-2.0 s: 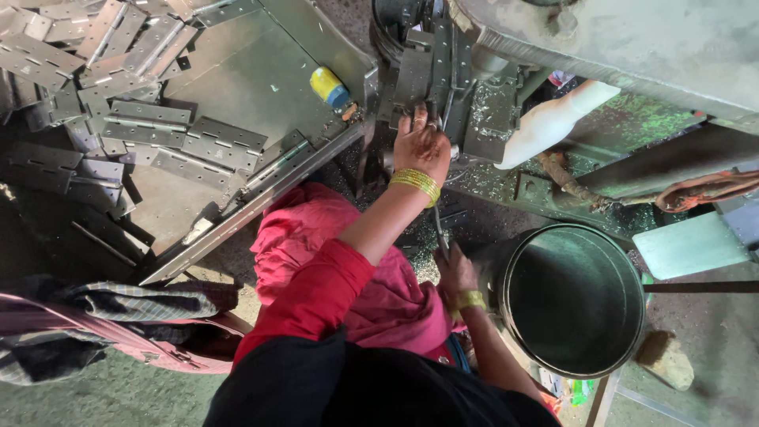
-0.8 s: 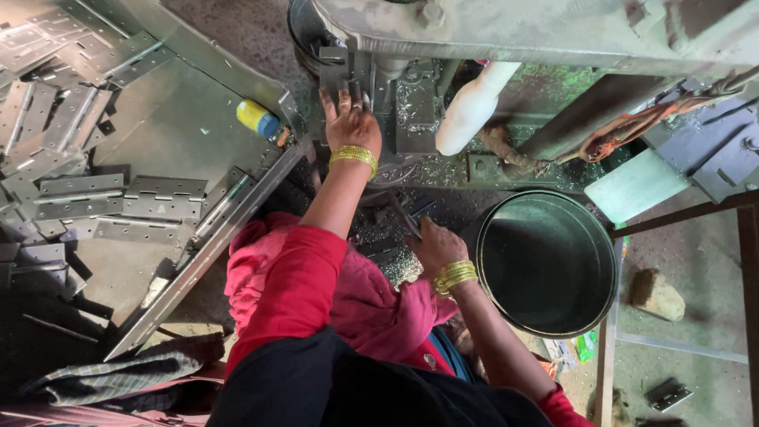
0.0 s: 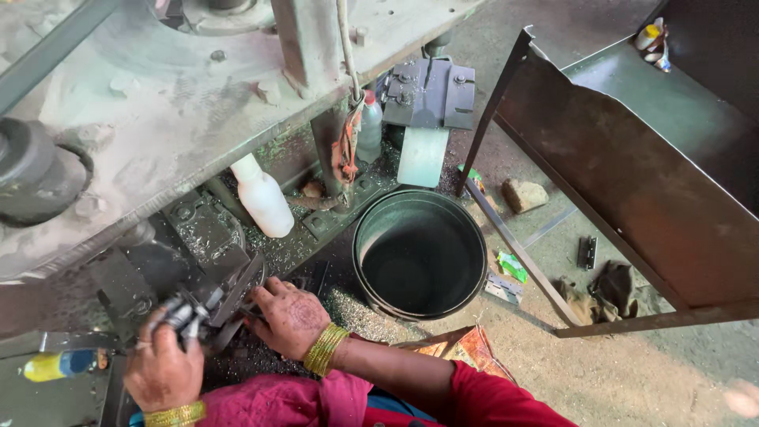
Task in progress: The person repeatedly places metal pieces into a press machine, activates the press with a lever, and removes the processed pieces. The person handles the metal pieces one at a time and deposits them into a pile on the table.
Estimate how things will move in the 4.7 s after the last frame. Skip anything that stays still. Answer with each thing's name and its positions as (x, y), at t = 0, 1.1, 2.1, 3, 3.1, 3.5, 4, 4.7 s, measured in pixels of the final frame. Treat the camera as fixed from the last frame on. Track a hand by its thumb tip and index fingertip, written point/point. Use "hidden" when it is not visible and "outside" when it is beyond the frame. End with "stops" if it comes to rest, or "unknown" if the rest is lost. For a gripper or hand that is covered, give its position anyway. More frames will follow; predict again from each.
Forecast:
bent metal lever handle: (228, 332) (248, 313) (266, 304) (278, 297) (277, 297) (270, 289) (292, 291) (282, 302)
steel hinge: (190, 306) (178, 275) (177, 263) (183, 259) (182, 262) (166, 248) (160, 246) (137, 233)
left hand: (193, 324)/(181, 315) (213, 305)/(177, 283) (205, 288)/(190, 276) (212, 283)/(193, 263) (212, 285)/(194, 264) (199, 266)/(180, 254) (187, 261)/(170, 251) (168, 254)/(149, 233)
right hand: (249, 322)/(255, 294) (263, 344)/(272, 311) (274, 329)/(281, 288) (289, 318)/(296, 289) (289, 318)/(295, 289) (278, 306)/(286, 282) (308, 308)/(313, 290) (294, 315)/(303, 298)

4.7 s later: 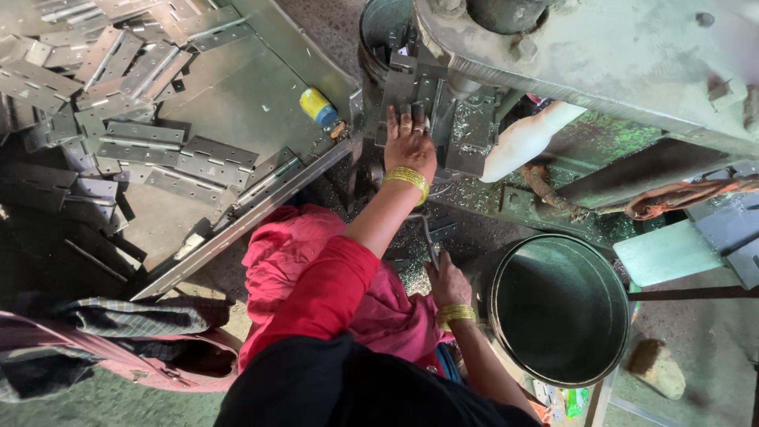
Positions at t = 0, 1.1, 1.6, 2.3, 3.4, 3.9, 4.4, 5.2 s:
bent metal lever handle: (429, 243) (436, 236) (431, 224) (439, 223) (438, 221) (442, 228) (444, 224) (448, 224)
steel hinge: (217, 160) (217, 160) (201, 171) (220, 175) hidden (293, 157) (289, 153) (445, 146)
left hand: (424, 140)/(424, 112) (347, 162)/(341, 130) (242, 163)/(190, 136) (232, 150)/(180, 133) unknown
right hand: (430, 260)/(444, 256) (441, 261)/(463, 248) (451, 231)/(461, 220) (456, 238)/(468, 225) (438, 241)/(449, 232) (453, 244)/(464, 236) (455, 240)/(464, 232) (445, 240)/(458, 225)

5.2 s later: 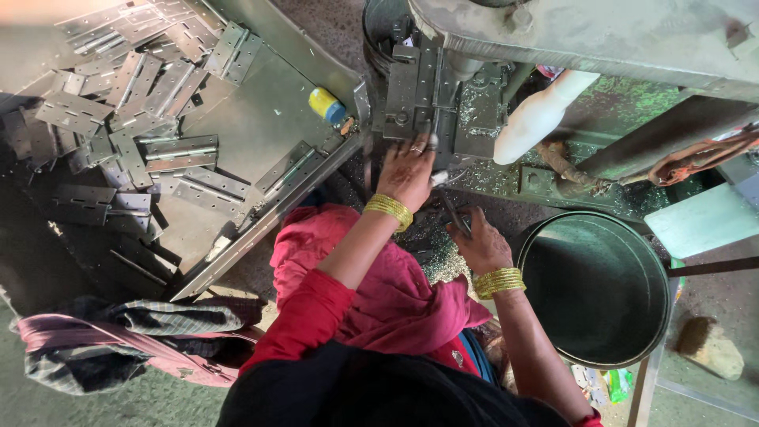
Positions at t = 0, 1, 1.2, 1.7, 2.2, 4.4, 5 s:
bent metal lever handle: (452, 213) (446, 218) (439, 236) (439, 233) (445, 209) (450, 227) (453, 223)
steel hinge: (433, 133) (430, 97) (428, 96) (429, 76) (448, 106) (426, 73) (426, 73)
steel hinge: (288, 172) (288, 172) (288, 172) (288, 172) (288, 172) (288, 172) (295, 152)
left hand: (427, 180)/(427, 144) (418, 145)/(419, 133) (421, 132)/(422, 106) (420, 116)/(420, 97) (436, 141)/(459, 125) (397, 117)/(396, 85) (281, 160)/(283, 144)
right hand: (450, 230)/(463, 214) (444, 252)/(459, 251) (436, 253)/(450, 248) (434, 264)/(449, 255) (442, 223)/(456, 205) (442, 257)/(453, 251) (449, 248)/(463, 242)

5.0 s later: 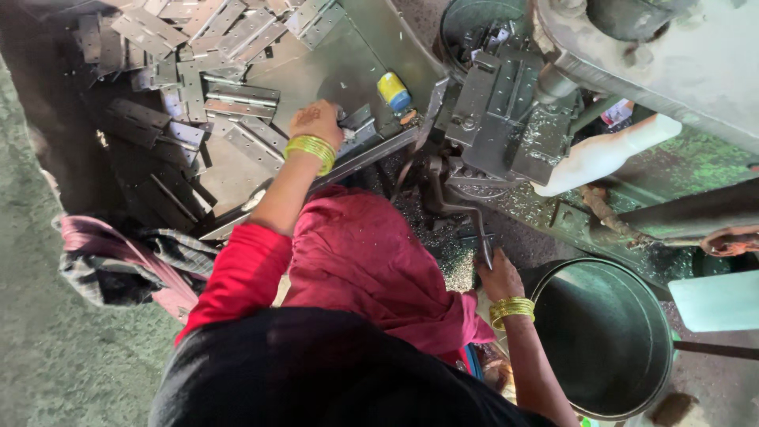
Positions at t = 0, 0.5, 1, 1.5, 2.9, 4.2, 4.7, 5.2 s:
bent metal lever handle: (484, 237) (480, 245) (469, 241) (476, 238) (489, 237) (468, 240) (474, 242) (474, 240)
steel hinge: (355, 127) (495, 148) (496, 127) (513, 119) (530, 125) (503, 112) (521, 96) (512, 82)
left hand: (337, 131)/(341, 116) (482, 169)/(474, 166) (479, 155)/(480, 141) (484, 156)/(490, 133) (526, 151)/(529, 140) (485, 154)/(481, 150) (495, 137)/(498, 111) (478, 126)/(482, 104)
right hand: (474, 260)/(488, 258) (474, 259)/(490, 257) (465, 261)/(480, 259) (469, 264)/(483, 265) (477, 249)/(495, 241) (466, 258)/(480, 256) (466, 261)/(477, 262) (464, 264)/(474, 264)

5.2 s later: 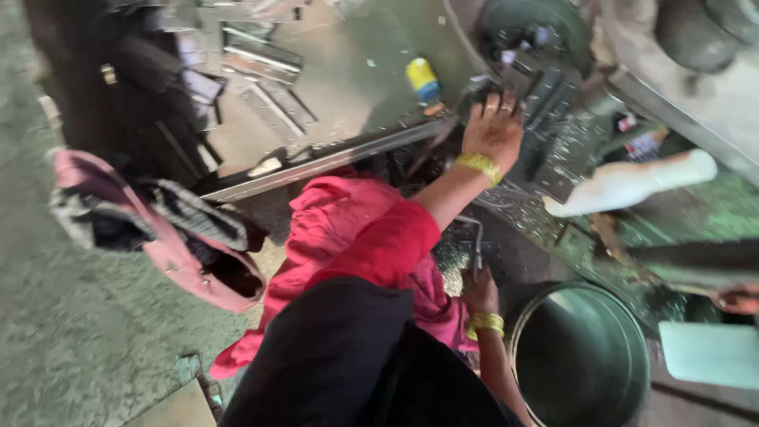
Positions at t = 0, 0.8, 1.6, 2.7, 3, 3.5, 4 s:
bent metal lever handle: (478, 247) (482, 249) (481, 247) (473, 249) (479, 236) (493, 244) (475, 250)
steel hinge: (275, 111) (431, 111) (528, 134) (545, 98) (536, 105) (549, 132) (529, 139)
left hand: (503, 133)/(511, 111) (405, 118)/(401, 100) (511, 163)/(508, 154) (525, 132)/(528, 109) (507, 152)/(520, 120) (545, 150)/(546, 141) (507, 172)/(499, 171)
right hand: (464, 269)/(474, 270) (473, 268)/(486, 271) (466, 262)/(480, 261) (470, 267)/(479, 268) (475, 259)/(493, 256) (481, 250)/(502, 239) (466, 265)/(476, 267)

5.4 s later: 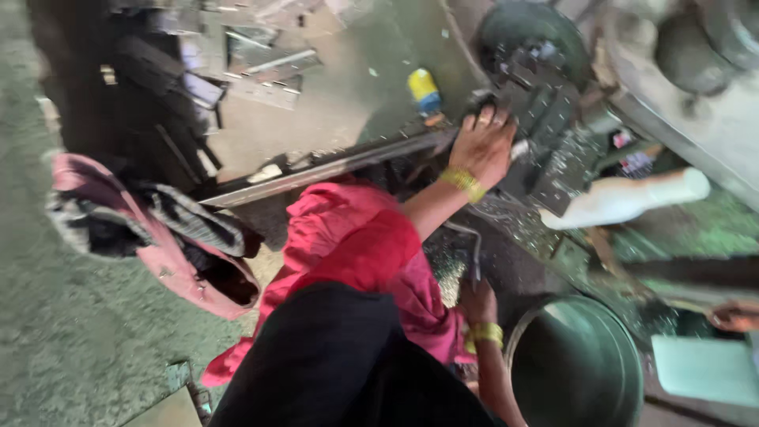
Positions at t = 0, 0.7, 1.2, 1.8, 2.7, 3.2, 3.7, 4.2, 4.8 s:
steel hinge: (282, 64) (332, 83) (511, 142) (525, 136) (526, 156) (535, 132) (550, 120) (526, 194) (530, 171)
left hand: (484, 152)/(493, 135) (322, 102)/(322, 90) (478, 165)/(495, 145) (485, 177)/(503, 158) (494, 176)/(499, 164) (497, 169)/(495, 160) (514, 153)/(520, 129) (479, 198)/(492, 189) (494, 188)/(496, 172)
right hand: (460, 280)/(469, 284) (469, 273)/(482, 279) (470, 272)/(482, 275) (470, 274)/(482, 279) (461, 277)/(472, 283) (460, 276)/(469, 282) (460, 279)/(470, 285) (470, 266)/(489, 265) (473, 267)/(492, 266)

